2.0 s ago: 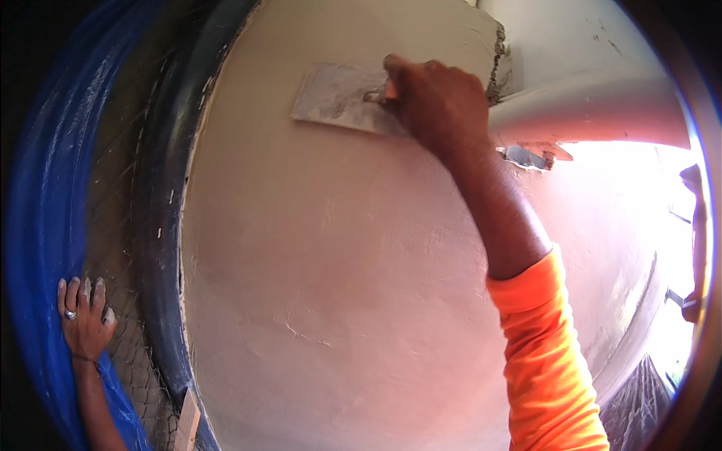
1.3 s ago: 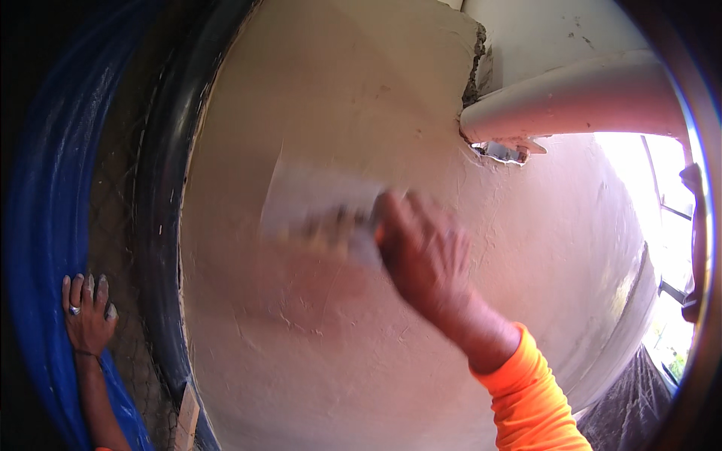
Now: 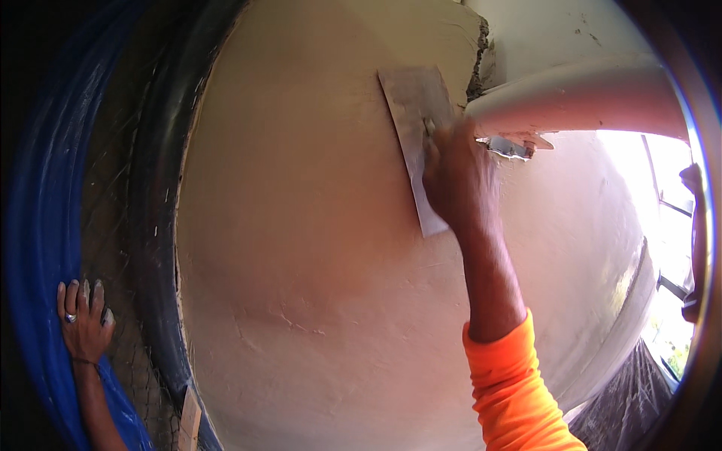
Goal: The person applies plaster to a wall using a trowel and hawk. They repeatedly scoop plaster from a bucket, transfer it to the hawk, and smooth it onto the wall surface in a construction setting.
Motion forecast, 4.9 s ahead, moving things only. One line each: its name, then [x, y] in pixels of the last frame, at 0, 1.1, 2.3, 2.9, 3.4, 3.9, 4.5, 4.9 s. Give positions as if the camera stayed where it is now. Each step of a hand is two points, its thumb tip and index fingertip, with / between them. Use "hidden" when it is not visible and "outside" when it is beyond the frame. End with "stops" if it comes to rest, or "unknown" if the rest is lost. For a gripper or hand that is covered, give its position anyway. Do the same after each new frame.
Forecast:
rectangular steel plastering trowel: [422, 141] [456, 203] [386, 227] [314, 217] [309, 373] [240, 290] [433, 186] [402, 150]
right hand: [434, 141]/[447, 139] [484, 227]/[493, 211] [425, 259]/[439, 250] [357, 231]/[365, 219] [322, 384]/[325, 373] [257, 334]/[272, 306] [445, 220]/[462, 204] [424, 180]/[440, 164]

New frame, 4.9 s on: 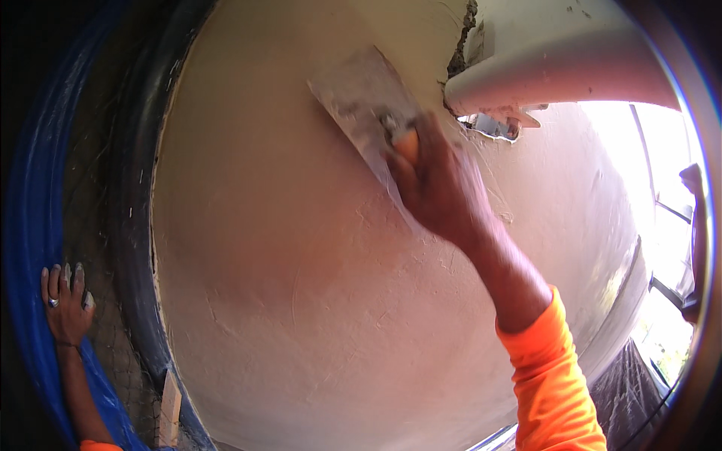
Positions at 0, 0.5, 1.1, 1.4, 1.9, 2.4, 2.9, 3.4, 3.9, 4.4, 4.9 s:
rectangular steel plastering trowel: [375, 126] [363, 209] [449, 219] [411, 179] [315, 121] [239, 309] [291, 176] [321, 371] [345, 430] outside outside
left hand: [83, 296]/[74, 265] [83, 299]/[74, 266] [83, 297]/[73, 265] [82, 295]/[74, 265] [84, 296]/[75, 266] [86, 295]/[78, 267] [88, 294]/[79, 268] [88, 295]/[79, 264] outside/[195, 428] outside outside
right hand: [397, 158]/[416, 142] [386, 252]/[404, 231] [450, 234]/[464, 233] [412, 189]/[433, 185] [313, 116]/[341, 105] [237, 334]/[243, 312] [300, 218]/[325, 195] [343, 397]/[347, 375] [355, 428]/[340, 430] outside outside

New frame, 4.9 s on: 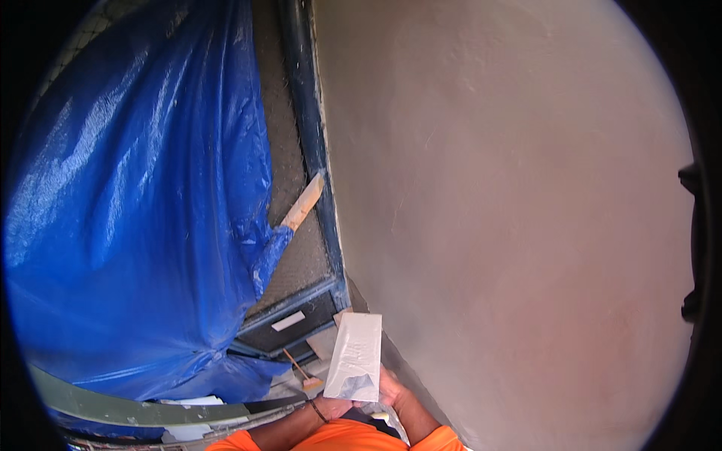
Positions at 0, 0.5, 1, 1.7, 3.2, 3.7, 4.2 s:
rectangular steel plastering trowel: [355, 357] [371, 361] [391, 365] [397, 424] outside stops
left hand: [354, 378]/[361, 379] [360, 373]/[360, 377] [388, 357]/[383, 367] [403, 417]/[396, 423] outside stops
right hand: [368, 361]/[351, 368] outside outside outside outside outside outside

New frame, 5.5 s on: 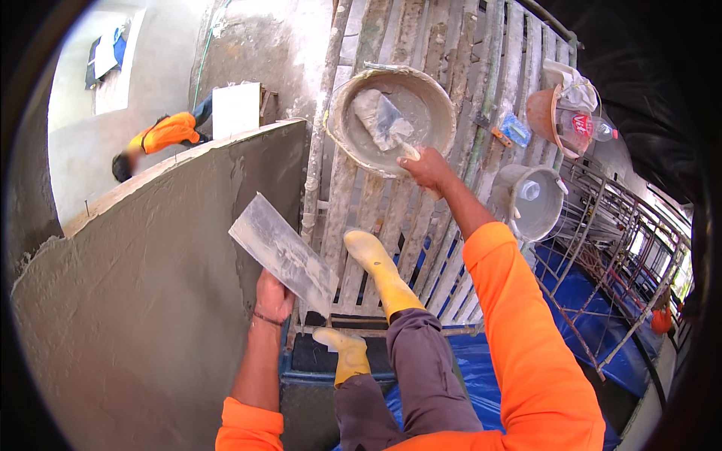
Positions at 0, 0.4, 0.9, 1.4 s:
rectangular steel plastering trowel: [284, 254] [336, 177] [344, 193] [311, 214]
small scooping trowel with wooden handle: [388, 125] [419, 173] [442, 184] [404, 128]
left hand: [279, 256]/[291, 247] [330, 173]/[348, 167] [324, 185]/[355, 170] [298, 208]/[320, 195]
right hand: [398, 162]/[409, 166] [430, 239]/[441, 222] [446, 255]/[461, 235] [415, 158]/[425, 155]

